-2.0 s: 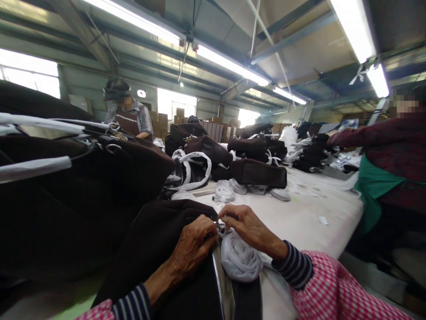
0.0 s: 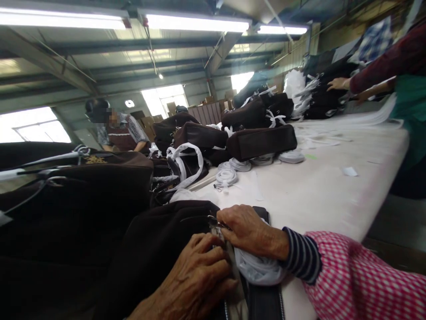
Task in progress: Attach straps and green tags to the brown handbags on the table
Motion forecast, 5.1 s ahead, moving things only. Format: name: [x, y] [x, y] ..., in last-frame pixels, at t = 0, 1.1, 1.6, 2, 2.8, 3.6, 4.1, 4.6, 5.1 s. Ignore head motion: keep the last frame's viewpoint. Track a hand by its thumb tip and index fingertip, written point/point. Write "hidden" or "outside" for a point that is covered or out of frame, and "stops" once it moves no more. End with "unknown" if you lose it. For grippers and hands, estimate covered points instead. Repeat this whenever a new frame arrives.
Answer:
dark brown handbag: [173, 262] [169, 267] [169, 271] [169, 274] [168, 276] [167, 276] [167, 278] [169, 276] [168, 270]
coiled strap wrapped in white: [260, 261] [258, 263] [259, 262] [259, 262] [258, 268] [254, 264] [255, 266] [257, 268] [260, 273]
left hand: [237, 282]/[238, 289] [214, 247]/[213, 244] [209, 233]/[211, 240] [213, 234]/[213, 238] [206, 229]/[205, 237] [209, 237]/[212, 240] [210, 235]/[209, 222] [210, 237]/[208, 230] [209, 236]/[201, 235]
right hand: [221, 229]/[224, 229] [224, 233]/[224, 233] [225, 232]/[225, 232] [226, 232]/[226, 232] [220, 239]/[223, 239] [219, 239]/[218, 239] [216, 240]/[211, 234] [218, 241]/[213, 241] [221, 245]/[217, 245]

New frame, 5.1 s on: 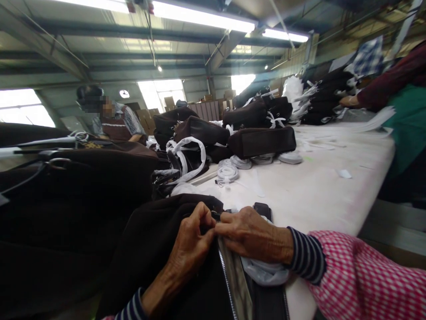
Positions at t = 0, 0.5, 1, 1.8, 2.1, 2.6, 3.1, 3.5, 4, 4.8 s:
dark brown handbag: [174, 260] [174, 256] [177, 259] [170, 273] [170, 274] [165, 275] [164, 271] [163, 269] [164, 264] [166, 257]
left hand: [215, 228]/[208, 226] [215, 225]/[196, 222] [221, 218]/[206, 218] [226, 230]/[210, 226] [227, 232]/[211, 227] [225, 231]/[211, 227] [223, 225]/[210, 226] [225, 228]/[211, 228] [228, 228]/[214, 229] [230, 231]/[226, 240]
right hand: [226, 237]/[222, 237] [233, 258]/[232, 258] [238, 227]/[236, 225] [271, 251]/[266, 240] [271, 241]/[269, 239] [257, 236]/[258, 236] [221, 227]/[226, 229] [222, 229]/[226, 233] [221, 232]/[227, 237] [224, 231]/[230, 234]

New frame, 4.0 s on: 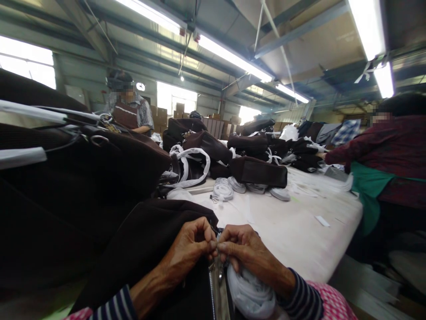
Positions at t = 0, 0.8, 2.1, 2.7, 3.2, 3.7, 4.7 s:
dark brown handbag: [156, 264] [161, 256] [160, 254] [162, 254] [160, 254] [162, 253] [164, 252]
left hand: [225, 243]/[209, 241] [227, 245]/[219, 254] [228, 245]/[218, 254] [231, 246]/[223, 255] stops

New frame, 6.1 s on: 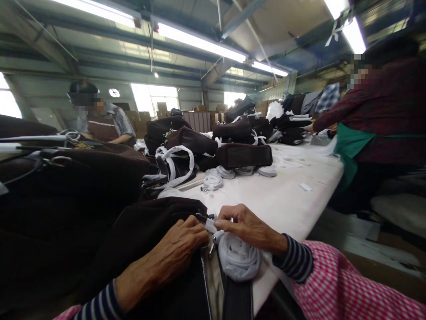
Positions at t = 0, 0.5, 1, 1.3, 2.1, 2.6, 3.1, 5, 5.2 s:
dark brown handbag: [156, 264] [153, 259] [156, 247] [158, 247] [152, 256] [160, 250] [149, 285] [156, 255] [152, 286]
coiled strap wrapped in white: [239, 255] [239, 264] [240, 272] [242, 275] [238, 281] [238, 283] [245, 266] [228, 248] [222, 258]
left hand: [197, 242]/[207, 250] [167, 255]/[201, 239] [162, 261]/[187, 248] [170, 255]/[182, 252] [168, 248]/[182, 257] [181, 246]/[189, 239] [195, 261]/[204, 265] [111, 276]/[140, 246] [87, 300]/[95, 254]
right hand: [214, 226]/[220, 233] [211, 236]/[203, 238] [208, 248]/[205, 252] [206, 250]/[207, 251] [204, 247]/[202, 249] [207, 249]/[208, 252] [258, 277]/[232, 242] [252, 275]/[228, 224] [236, 271]/[223, 240]

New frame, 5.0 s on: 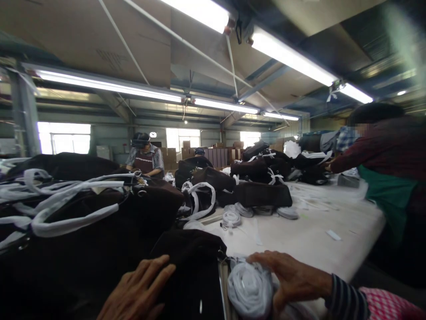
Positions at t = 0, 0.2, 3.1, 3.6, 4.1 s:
dark brown handbag: [186, 280] [182, 311] hidden hidden hidden
dark brown handbag with flower charm: [93, 249] [93, 249] [118, 228] [123, 255] [114, 260]
left hand: [152, 292]/[176, 267] [139, 306]/[146, 267] [137, 208]/[141, 187] [121, 223]/[131, 215] [94, 193]/[98, 188]
right hand: outside/[248, 262] [257, 302]/[245, 274] [201, 200]/[203, 200] [179, 213]/[179, 215] [138, 208]/[139, 200]

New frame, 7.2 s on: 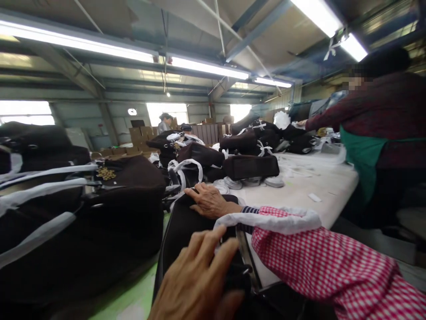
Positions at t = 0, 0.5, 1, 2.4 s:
dark brown handbag with flower charm: [200, 253] [198, 257] [187, 252] [186, 249]
left hand: [225, 276]/[233, 240] [191, 213]/[190, 225] [135, 237]/[155, 219] [217, 233]/[233, 215]
right hand: [193, 207]/[186, 192] [255, 254]/[239, 244] [240, 229]/[241, 224] [237, 225]/[237, 227]

